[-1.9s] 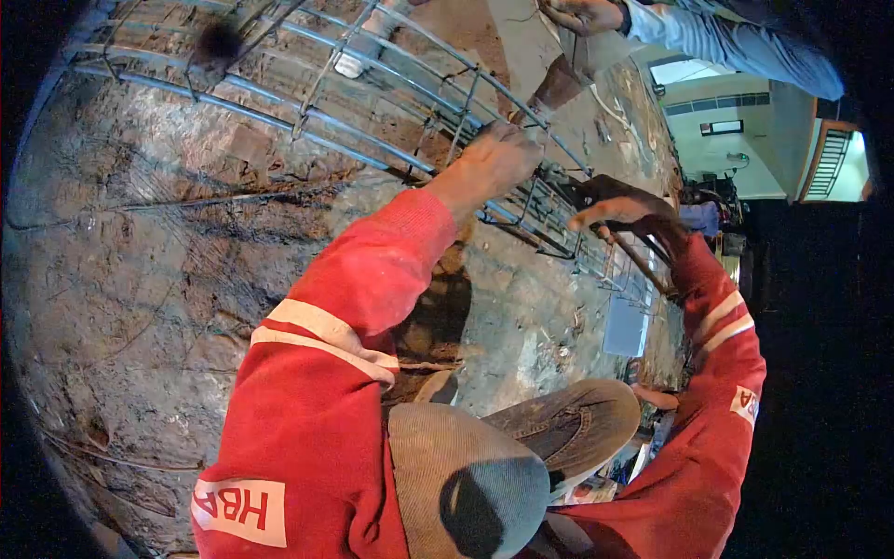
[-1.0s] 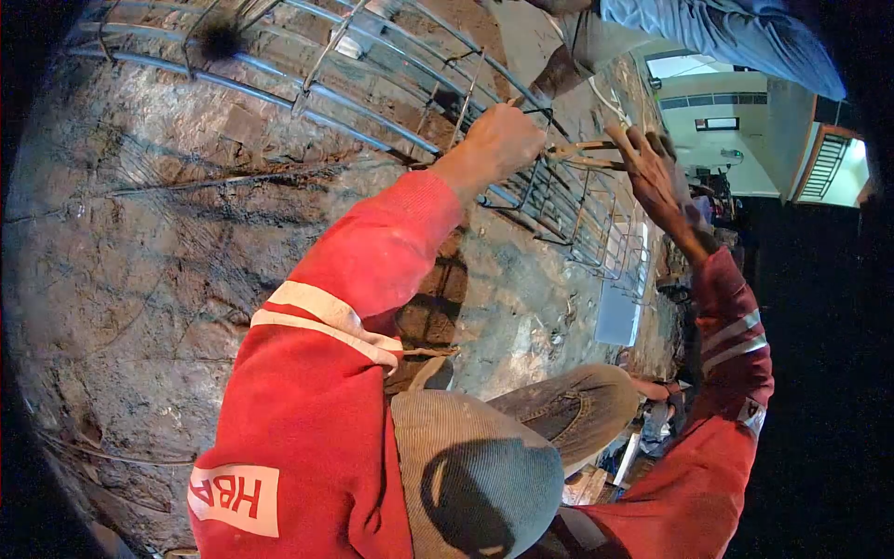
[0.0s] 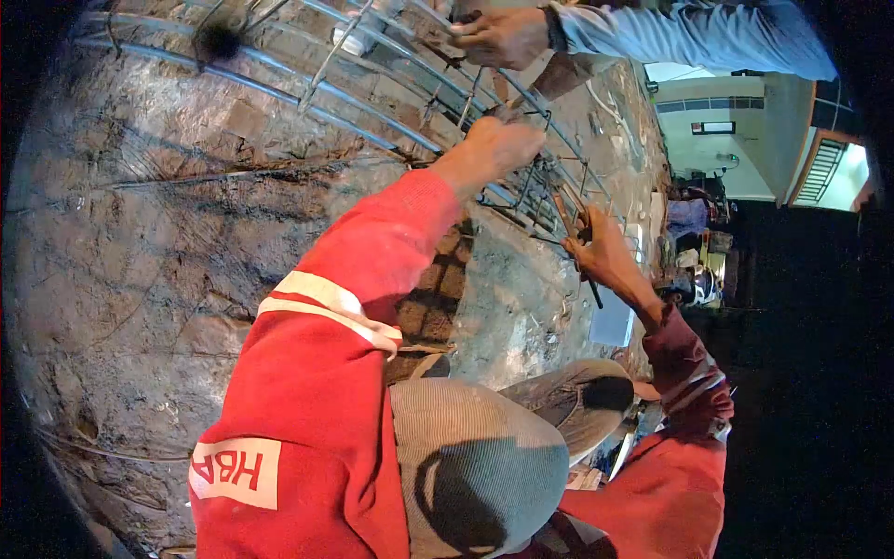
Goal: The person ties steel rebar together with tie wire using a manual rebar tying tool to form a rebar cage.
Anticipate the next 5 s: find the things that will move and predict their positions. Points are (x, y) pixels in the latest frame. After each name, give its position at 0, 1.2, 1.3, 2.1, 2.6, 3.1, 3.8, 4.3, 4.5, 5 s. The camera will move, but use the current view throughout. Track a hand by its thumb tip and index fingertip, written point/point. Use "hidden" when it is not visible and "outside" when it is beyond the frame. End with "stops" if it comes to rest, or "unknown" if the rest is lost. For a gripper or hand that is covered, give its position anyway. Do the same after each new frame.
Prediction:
long-handled steel tying pincers: (570, 228) (588, 208) (597, 195) (597, 189) (616, 200) (630, 188) (609, 268) (563, 347) (532, 336) (533, 293)
left hand: (537, 145)/(521, 150) (525, 144)/(515, 142) (528, 143)/(517, 141) (544, 156)/(559, 129) (598, 183)/(613, 169) (611, 183)/(619, 160) (595, 234)/(606, 223) (514, 320)/(514, 313) (489, 306)/(476, 299) (606, 282)/(599, 274)
right hand: (567, 240)/(582, 224) (598, 257)/(605, 237) (615, 243)/(624, 232) (631, 211)/(622, 189) (623, 237)/(614, 197) (636, 201)/(649, 175) (616, 246)/(600, 285) (559, 367)/(534, 369) (516, 363)/(506, 361) (485, 308)/(487, 296)

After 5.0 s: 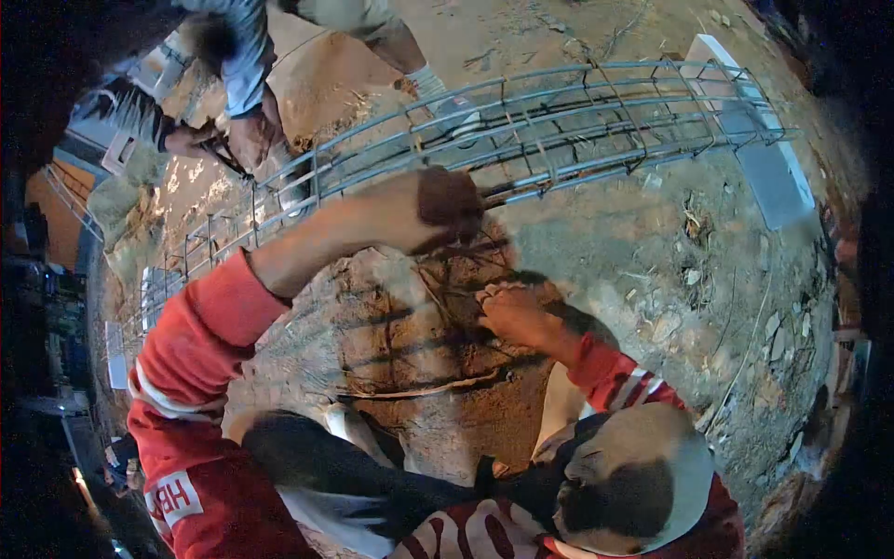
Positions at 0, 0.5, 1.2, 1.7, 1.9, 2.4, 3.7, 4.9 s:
thin tie wire: hidden (562, 205) (526, 192) (542, 199) (543, 200) (544, 194) (556, 175) (554, 228)
left hand: (466, 235)/(467, 227) (536, 202)/(526, 204) (501, 152)/(496, 149) (538, 167)/(532, 173) (538, 166)/(535, 165) (535, 178)/(524, 160) (547, 202)/(533, 197) (559, 192)/(562, 206)
right hand: (480, 323)/(485, 306) (605, 240)/(587, 216) (551, 238)/(542, 237) (551, 206)/(539, 205) (550, 213)/(541, 212) (560, 212)/(546, 211) (569, 158)/(563, 149) (559, 277)/(565, 256)

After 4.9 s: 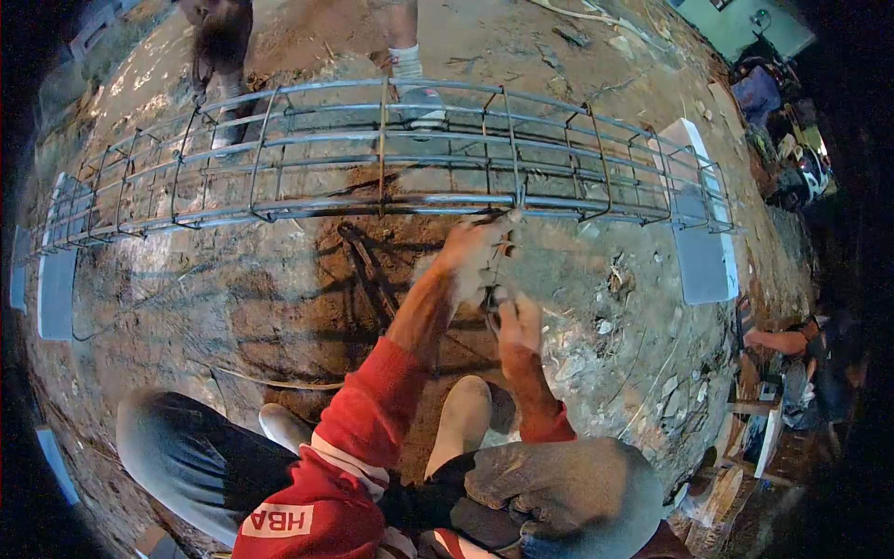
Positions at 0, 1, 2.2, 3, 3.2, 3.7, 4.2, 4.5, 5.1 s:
long-handled steel tying pincers: (369, 273) (369, 273) (369, 273) (371, 265) (420, 264) (554, 264) (530, 256) (506, 259) (513, 282)
thin tie wire: (503, 252) hidden (515, 237) (498, 265) (495, 270) (524, 198) (516, 195) (510, 198) hidden
left hand: (520, 218)/(517, 232) (557, 199)/(538, 185) (510, 219)/(524, 218) (495, 270)/(477, 258) (481, 290)/(460, 273) (542, 179)/(509, 190) (531, 180)/(512, 180) (523, 179)/(489, 175) (493, 211)/(457, 204)
right hand: (495, 301)/(504, 282) (516, 228)/(531, 223) (523, 250)/(520, 240) (475, 429)/(460, 421) (487, 439)/(472, 424) (576, 314)/(565, 288) (543, 304)/(542, 281) (502, 277)/(518, 268) (503, 323)/(514, 308)

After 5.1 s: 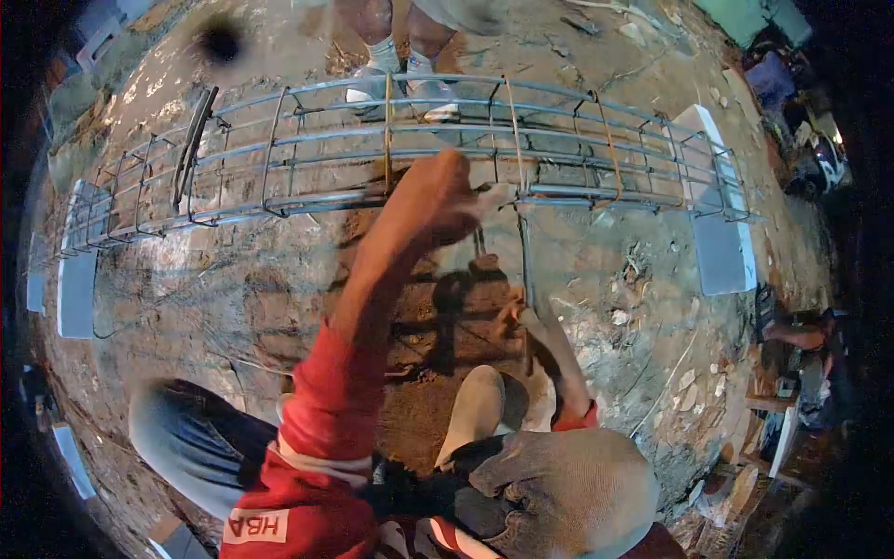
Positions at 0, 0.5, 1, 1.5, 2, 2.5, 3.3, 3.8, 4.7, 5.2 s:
long-handled steel tying pincers: (527, 273) (537, 288) (529, 242) (528, 286) (546, 269) hidden hidden hidden (539, 284) (564, 302)
left hand: (494, 199)/(458, 193) (530, 239)/(526, 230) (542, 238)/(514, 235) (558, 219)/(562, 224) (560, 214)/(572, 226) (560, 223)/(569, 245) (535, 174)/(547, 202) (559, 197)/(548, 218) (550, 211)/(550, 239) (559, 209)/(546, 223)
right hand: (515, 313)/(527, 297) (524, 321)/(535, 305) (522, 280)/(528, 276) (512, 325)/(515, 317) (547, 298)/(557, 314) (561, 308)/(574, 288) (488, 254)/(496, 232) (545, 295)/(553, 279) (526, 310)/(532, 299) (541, 316)/(546, 309)

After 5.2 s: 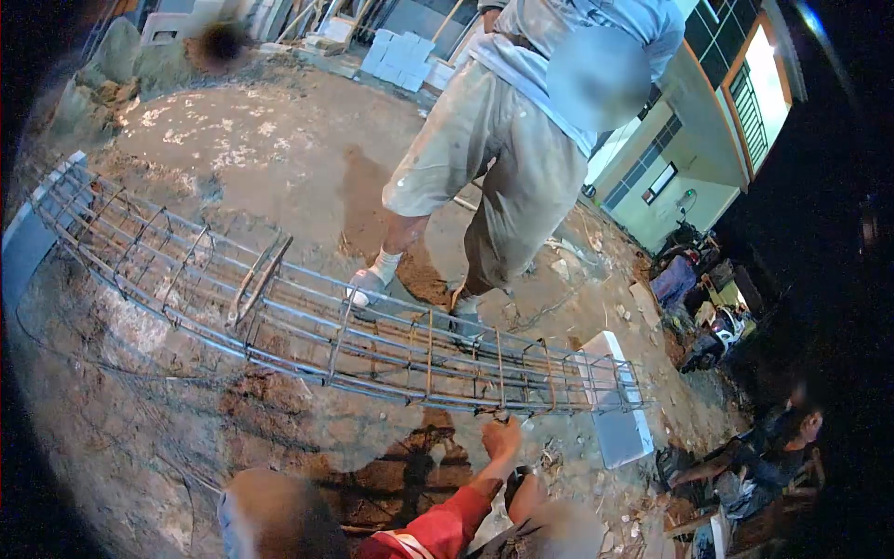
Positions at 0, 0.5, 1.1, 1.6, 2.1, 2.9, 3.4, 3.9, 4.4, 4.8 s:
long-handled steel tying pincers: (511, 475) (488, 476) (474, 487) (476, 471) (479, 454) (458, 492) stops
thin tie wire: hidden hidden hidden hidden hidden (440, 354) (397, 362) (367, 358) (355, 338) (306, 342)
left hand: (512, 416)/(499, 425) (514, 416)/(509, 424) (494, 434)/(486, 439) (455, 457)/(450, 457) (489, 446)/(485, 444) (422, 324)/(447, 325) (355, 320)/(373, 311) (304, 325)/(329, 323) (257, 338)/(277, 331) (219, 353)/(238, 348)
right hand: (489, 488)/(490, 484) (486, 488)/(487, 486) (473, 489)/(474, 488) (467, 490)/(469, 483) (752, 343)/(723, 295) (460, 357)/(456, 336) (408, 394)/(410, 370) (425, 373)/(417, 360) (420, 338)/(428, 332) (395, 339)/(373, 323)

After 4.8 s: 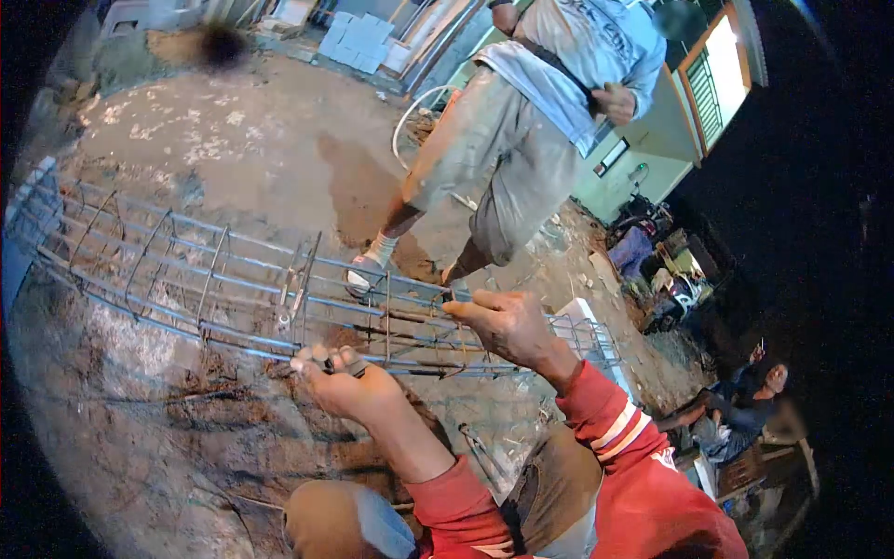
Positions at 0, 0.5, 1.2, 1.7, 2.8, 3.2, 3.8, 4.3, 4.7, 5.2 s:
thin tie wire: (391, 333) (460, 329) (586, 318) hidden (523, 342) (513, 340) (514, 341) (515, 340) (496, 338) (507, 336)
left hand: (289, 361)/(307, 352) (335, 341)/(360, 348) (504, 321)/(513, 327) (592, 307)/(585, 292) (510, 316)/(499, 321) (487, 353)/(471, 348) outside (501, 330)/(489, 324) (485, 331)/(466, 327) (492, 321)/(476, 320)
right hand: (471, 317)/(455, 306) (536, 332)/(524, 311) (650, 307)/(638, 304) (618, 302)/(608, 295) (548, 352)/(544, 354) (521, 350)/(519, 343) (521, 348)/(518, 342) (516, 348)/(516, 344) (516, 354)/(513, 340) (526, 354)/(531, 337)

